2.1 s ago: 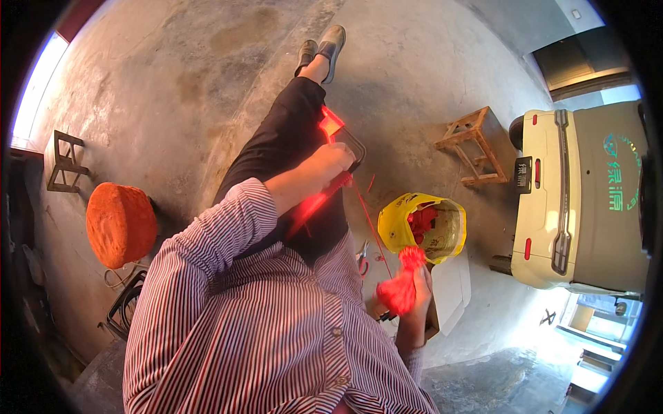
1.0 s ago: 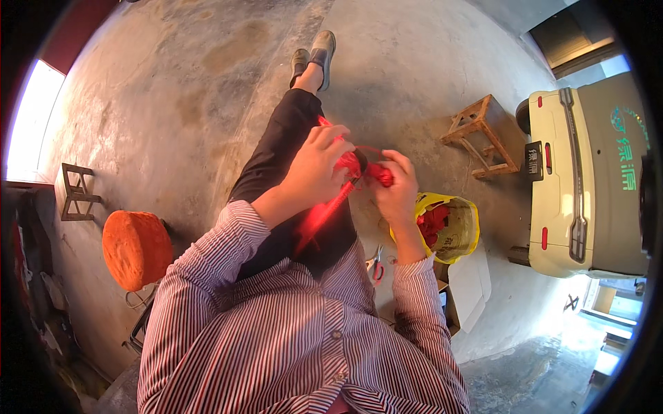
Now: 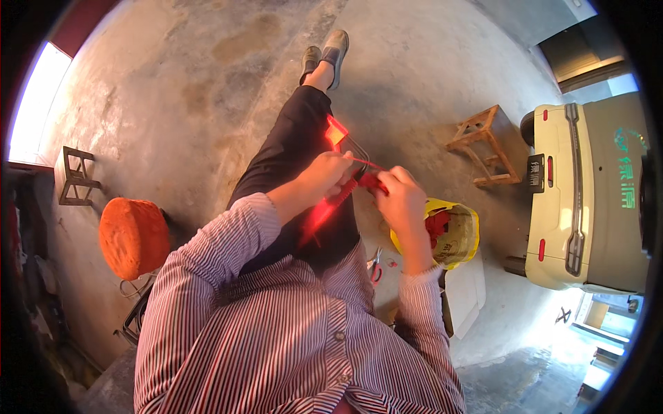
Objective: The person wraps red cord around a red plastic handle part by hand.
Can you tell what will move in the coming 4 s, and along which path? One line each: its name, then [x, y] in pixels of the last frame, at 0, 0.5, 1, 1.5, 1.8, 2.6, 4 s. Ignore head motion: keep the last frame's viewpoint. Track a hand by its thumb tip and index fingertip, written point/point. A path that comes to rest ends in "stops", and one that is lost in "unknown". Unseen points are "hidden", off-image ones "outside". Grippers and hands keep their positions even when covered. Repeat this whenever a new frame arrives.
bundle of red cord: [373, 183] [387, 173] [415, 282] [376, 202] [337, 152] [404, 179] [367, 167]
red cord-wrapped handle frame: [341, 160] [341, 165] [344, 163] [345, 157] [351, 179] [349, 158] [343, 158]
left hand: [353, 154]/[350, 164] [360, 148]/[357, 157] [362, 173]/[360, 173] [372, 210]/[384, 184] [340, 159]/[357, 149] [353, 183]/[355, 163] [359, 146]/[354, 150]
right hand: [373, 187]/[375, 169] [386, 175]/[389, 167] [453, 264]/[432, 257] [405, 208]/[371, 190] [367, 183]/[373, 163] [428, 184]/[422, 180] [354, 182]/[371, 157]

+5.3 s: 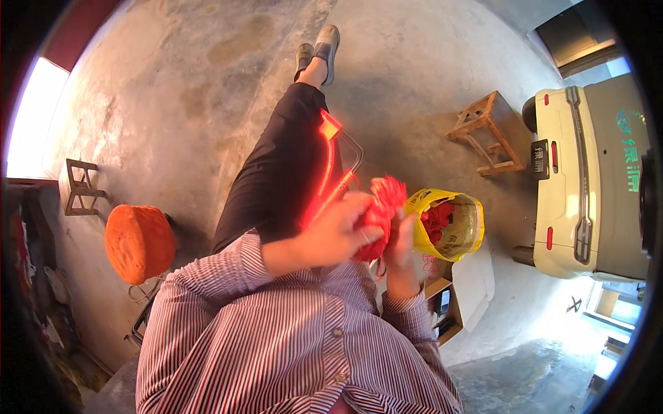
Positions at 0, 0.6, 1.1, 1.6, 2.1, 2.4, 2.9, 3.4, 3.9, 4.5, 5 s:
bundle of red cord: [377, 219] [365, 162] [356, 332] [379, 176] [373, 162] [457, 191] [432, 238] [316, 118] [355, 160] [368, 326] [399, 212]
red cord-wrapped handle frame: [337, 157] [341, 164] [338, 156] [334, 151] [340, 158] [337, 156] [340, 156] [340, 156] [344, 160] [349, 155] [338, 144]
left hand: [378, 239]/[384, 206] [343, 162]/[350, 145] [355, 182]/[353, 169] [341, 138]/[343, 150] [357, 139]/[353, 146] [358, 152]/[356, 160] [376, 191]/[364, 163] [317, 105]/[327, 98] [340, 167]/[342, 141] [355, 198]/[337, 147] [355, 150]/[351, 149]
right hand: [412, 212]/[378, 190] [372, 169]/[383, 149] [386, 311]/[363, 280] [374, 184]/[380, 164] [367, 168]/[378, 151] [488, 192]/[477, 177] [472, 231]/[452, 211] [397, 193]/[383, 173] [370, 167]/[380, 148] [394, 310]/[379, 290] [410, 214]/[422, 188]

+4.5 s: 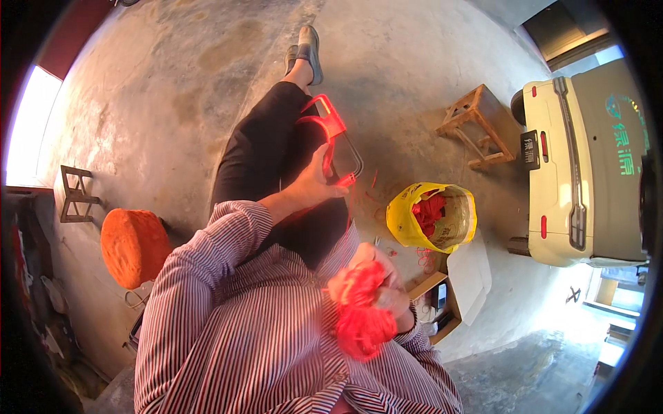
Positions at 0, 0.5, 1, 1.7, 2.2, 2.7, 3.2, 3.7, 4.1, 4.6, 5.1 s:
bundle of red cord: [362, 310] [388, 199] [341, 161] [391, 264] [387, 222] [315, 150] [401, 253] [378, 370] [355, 179] [407, 164] [404, 249]
red cord-wrapped handle frame: [338, 148] [326, 136] [329, 134] [331, 142] stops
left hand: [346, 192]/[327, 143] [343, 144]/[339, 143] [337, 139]/[333, 143] [339, 167]/[346, 168] [363, 220]/[356, 189] [322, 160]/[332, 141] [342, 184]/[342, 172] [341, 168]/[338, 158] [339, 150]/[337, 162] [341, 145]/[341, 152] [344, 171]/[336, 164]
right hand: [386, 292]/[371, 274] [399, 200]/[410, 174] [344, 170]/[352, 150] [424, 246]/[411, 234] [420, 230]/[402, 211] [350, 173]/[357, 153] [433, 237]/[425, 225] [435, 375]/[366, 352] [351, 176]/[354, 156] [436, 173]/[435, 154] [418, 241]/[404, 227]

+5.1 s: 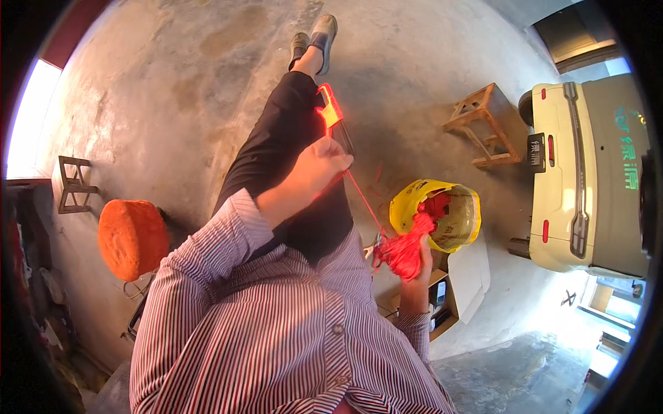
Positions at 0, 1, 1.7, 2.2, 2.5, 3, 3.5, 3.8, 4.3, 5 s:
bundle of red cord: [407, 248] [403, 148] [445, 352] [341, 154] [394, 150] [385, 265] [345, 182] [318, 160] [459, 212] [376, 186]
left hand: [350, 168]/[343, 160] [348, 179]/[344, 162] [353, 151]/[350, 144] [334, 131]/[334, 138] [348, 136]/[347, 143] [340, 146]/[339, 167] [341, 195]/[355, 170] [324, 169]/[336, 150] [347, 187]/[342, 177] [335, 143]/[335, 150]
right hand: [423, 241]/[408, 226] [421, 163]/[426, 148] [479, 332]/[465, 323] [347, 169]/[356, 151] [418, 159]/[419, 141] [402, 248]/[395, 240] [380, 203]/[363, 191] [349, 175]/[352, 157] [460, 213]/[449, 198] [377, 193]/[384, 181]

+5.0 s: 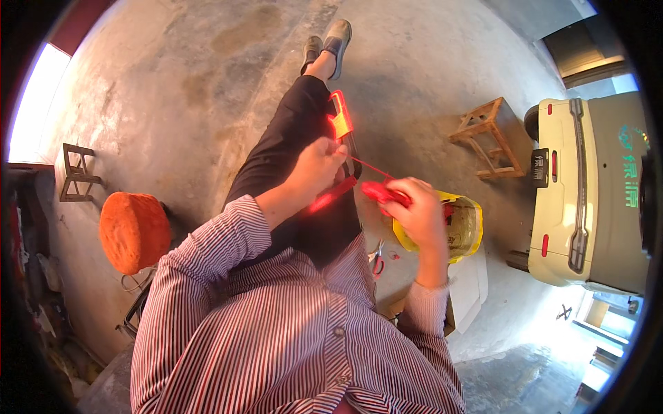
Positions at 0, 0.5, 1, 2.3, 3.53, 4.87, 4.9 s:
bundle of red cord: [385, 196] [375, 171] [429, 282] [380, 186] [355, 200] [362, 215] [358, 207]
left hand: [346, 150]/[346, 157] [359, 153]/[358, 158] [340, 134]/[344, 165] [345, 188]/[344, 171] [341, 152]/[338, 168] [356, 215]/[364, 192] [352, 206]/[360, 181]
right hand: [386, 202]/[393, 190] [372, 174]/[383, 154] [444, 268]/[436, 256] [393, 198]/[405, 173] [353, 186]/[359, 170] [404, 197]/[371, 187] [402, 191]/[369, 184]

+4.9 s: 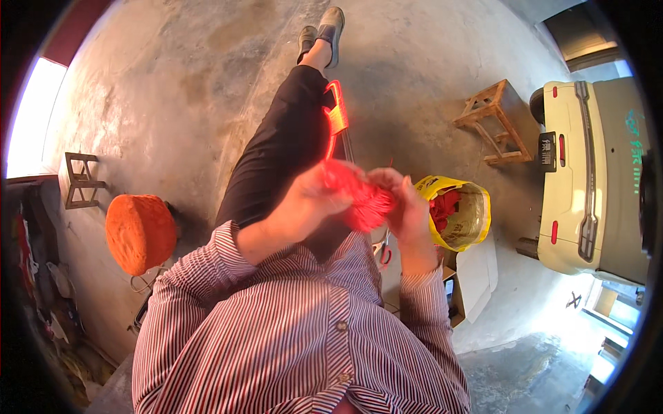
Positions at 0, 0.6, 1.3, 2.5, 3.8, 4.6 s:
bundle of red cord: [358, 197] [351, 165] [438, 358] [417, 175] [291, 149] [493, 272]
left hand: [351, 196]/[358, 170] [336, 173]/[341, 157] [356, 190]/[349, 174] [347, 152]/[354, 176] [310, 172]/[321, 157] [346, 194]/[340, 190]
right hand: [404, 178]/[370, 172] [354, 178]/[360, 158] [500, 340]/[469, 325] [452, 174]/[443, 158] [374, 183]/[371, 170] [512, 251]/[506, 246]

